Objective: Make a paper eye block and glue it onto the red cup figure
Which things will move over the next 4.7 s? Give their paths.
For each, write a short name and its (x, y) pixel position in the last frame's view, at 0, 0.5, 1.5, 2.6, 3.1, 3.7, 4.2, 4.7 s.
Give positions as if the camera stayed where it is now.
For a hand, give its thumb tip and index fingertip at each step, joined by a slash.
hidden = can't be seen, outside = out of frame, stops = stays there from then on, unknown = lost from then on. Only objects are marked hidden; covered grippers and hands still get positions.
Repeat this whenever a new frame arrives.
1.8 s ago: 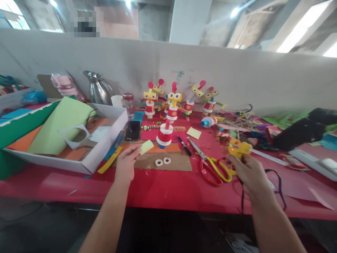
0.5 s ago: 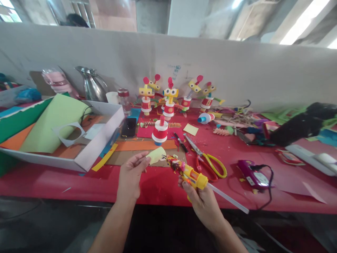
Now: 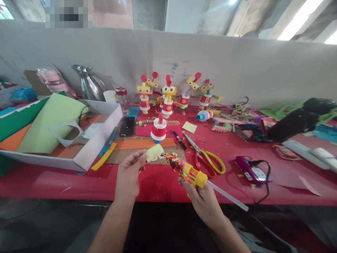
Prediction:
yellow hot glue gun: (190, 173) (188, 173) (184, 170) (186, 170) (183, 169) (181, 173) stops
right hand: (183, 178)/(179, 182) (181, 178)/(178, 185) (179, 176)/(179, 185) (179, 175)/(180, 185) (178, 176)/(177, 182) (175, 179)/(174, 186) stops

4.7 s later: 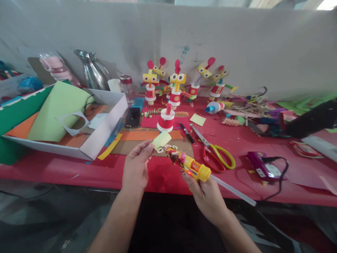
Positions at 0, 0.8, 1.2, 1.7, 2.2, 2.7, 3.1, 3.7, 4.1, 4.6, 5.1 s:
pale yellow-green paper roll: (161, 141) (162, 142) (162, 141) (162, 140) (162, 141) (153, 138) (154, 138) (155, 135) (153, 137) stops
yellow hot glue gun: (192, 165) (192, 166) (191, 164) (192, 165) (191, 165) (219, 140) (222, 143) stops
round paper eye: (168, 147) (168, 147) (168, 147) (168, 147) (168, 147) (168, 147) (168, 147) (167, 150) (168, 147) (164, 136) (159, 136)
left hand: (155, 144)/(151, 141) (155, 145)/(151, 142) (155, 144)/(151, 141) (154, 143)/(151, 140) (153, 144)/(150, 141) (147, 141)/(142, 138) (148, 136)/(147, 132) (149, 134)/(148, 131) (147, 134)/(146, 132) (149, 136)/(148, 134) (150, 135)/(148, 134)
right hand: (184, 171)/(183, 179) (183, 173)/(180, 175) (181, 173)/(178, 171) (183, 172)/(179, 167) (182, 175)/(179, 172) (219, 142)/(224, 141) (178, 148)/(174, 146) (171, 148)/(170, 144) (167, 149)/(170, 145) (169, 138)/(167, 136) (163, 137)/(165, 138)

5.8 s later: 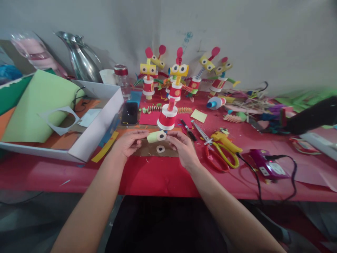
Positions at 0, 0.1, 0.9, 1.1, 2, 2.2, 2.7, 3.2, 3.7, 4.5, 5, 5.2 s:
pale yellow-green paper roll: (156, 137) (156, 137) (157, 140) (158, 140) (171, 136) (172, 135) (169, 136) (168, 139) (168, 139) (167, 138) (166, 138) (165, 139)
round paper eye: (162, 136) (162, 136) (162, 140) (163, 140) (178, 137) (179, 136) (177, 137) (175, 139) (175, 139) (176, 138) (174, 138) (172, 139)
round paper eye: (161, 149) (161, 149) (161, 149) (161, 149) (162, 153) (164, 152) (163, 141) (163, 142) (164, 139) (164, 139) (162, 139) (161, 140)
left hand: (148, 135)/(147, 132) (148, 134)/(148, 132) (151, 136)/(150, 135) (151, 135)/(150, 133) (159, 152)/(160, 151) (165, 152)/(163, 153) (163, 142)/(157, 134) (161, 143)/(160, 131) (165, 139)/(162, 128) (163, 135)/(161, 130) (164, 139)/(160, 133) (165, 139)/(161, 134)
right hand: (167, 136)/(167, 135) (166, 137)/(164, 136) (162, 139)/(161, 140) (163, 139)/(162, 140) (177, 135)/(176, 138) (178, 134)/(176, 138) (176, 136)/(175, 139) (173, 138)/(173, 142) (174, 137)/(174, 141) (173, 136)/(173, 141) (173, 136)/(171, 142) (171, 138)/(169, 143)

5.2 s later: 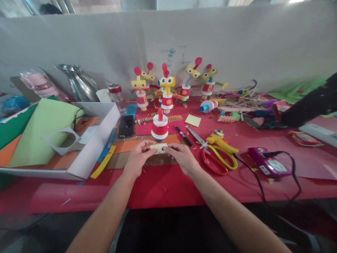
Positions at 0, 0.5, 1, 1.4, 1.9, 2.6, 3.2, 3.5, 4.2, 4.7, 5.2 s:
pale yellow-green paper roll: (158, 148) (159, 148) (161, 146) (160, 148) (159, 148) (160, 147) (159, 146) (157, 145) (156, 148) (158, 145) (146, 149)
round paper eye: (163, 148) (164, 148) (166, 146) (164, 147) (164, 147) (164, 147) (163, 145) (161, 144) (161, 144) (163, 143) (150, 146)
round paper eye: (155, 150) (155, 149) (157, 147) (155, 149) (154, 148) hidden hidden hidden (153, 148) (154, 145) (142, 149)
left hand: (158, 149)/(155, 143) (158, 148)/(155, 144) (160, 151)/(156, 143) (158, 149)/(155, 143) (157, 148)/(153, 143) (159, 147)/(156, 144) (158, 146)/(155, 143) (156, 146)/(152, 139) (156, 148)/(153, 141) (157, 151)/(151, 138) (143, 154)/(139, 145)
right hand: (163, 146)/(164, 152) (163, 147)/(162, 150) (165, 146)/(164, 148) (163, 148)/(163, 149) (167, 143)/(167, 150) (164, 144)/(164, 150) (164, 144)/(163, 149) (163, 145)/(163, 147) (163, 146)/(162, 148) (164, 145)/(162, 146) (212, 157)/(207, 151)

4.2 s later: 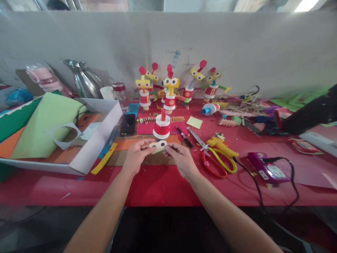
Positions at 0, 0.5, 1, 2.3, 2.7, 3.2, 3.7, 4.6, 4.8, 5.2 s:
pale yellow-green paper roll: (158, 147) (160, 144) (147, 148) (146, 153) (140, 156) (141, 158) (141, 159) (140, 159) (139, 159) (138, 160)
round paper eye: (163, 144) (164, 143) (152, 145) (150, 149) (145, 151) (147, 155) (147, 155) (147, 157) (147, 158) (144, 161)
round paper eye: (154, 148) (155, 144) (143, 148) (140, 153) (133, 158) (136, 161) (136, 162) (134, 163) (133, 163) (130, 161)
red and yellow scissors: (209, 151) (209, 151) (207, 152) (212, 187) (181, 183) (175, 184) (176, 185) (179, 189) (180, 189) (183, 190)
left hand: (157, 147)/(155, 141) (158, 150)/(153, 137) (144, 153)/(141, 143) (143, 156)/(137, 148) (137, 161)/(127, 152) (139, 164)/(129, 155) (140, 165)/(130, 156) (137, 165)/(126, 154) (136, 165)/(125, 154) (132, 165)/(123, 152)
right hand: (165, 146)/(164, 147) (166, 144)/(164, 146) (212, 160)/(207, 154) (211, 200)/(202, 176) (175, 200)/(180, 172) (173, 199)/(174, 174) (174, 196)/(172, 176) (180, 199)/(174, 178) (183, 201)/(176, 179) (188, 202)/(179, 181)

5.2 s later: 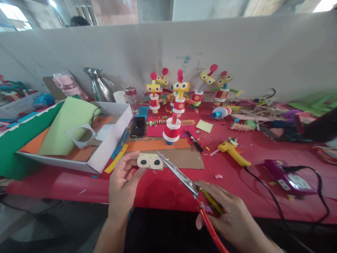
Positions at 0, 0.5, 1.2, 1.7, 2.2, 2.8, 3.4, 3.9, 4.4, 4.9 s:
pale yellow-green paper roll: (151, 162) (165, 171) (171, 171) (159, 166) (151, 164) (151, 165) (152, 166) (154, 166) (154, 167) (157, 168)
round paper eye: (157, 162) (171, 174) (180, 172) (165, 168) (156, 169) (156, 170) (157, 172) stops
round paper eye: (143, 162) (158, 169) (167, 166) (154, 160) (146, 159) (146, 160) (148, 159) (152, 159) (154, 159) (156, 159)
red and yellow scissors: (197, 194) (204, 178) (195, 174) (197, 183) (193, 199) (195, 202) (198, 203) (203, 204) (205, 203) (206, 204)
left hand: (146, 165)/(137, 153) (159, 172)/(154, 154) (163, 172)/(147, 148) (156, 165)/(154, 157) (147, 165)/(146, 152) (147, 166)/(147, 154) (146, 166)/(147, 157) (147, 165)/(150, 160) (149, 164)/(151, 164) (152, 169)/(153, 152)
right hand: (201, 207)/(191, 185) (193, 184)/(197, 170) (178, 181)/(191, 167) (185, 192)/(191, 174) (187, 213)/(185, 185) (192, 213)/(184, 192) (196, 214)/(187, 196) (207, 213)/(193, 199) (207, 215)/(193, 195) (209, 216)/(195, 201)

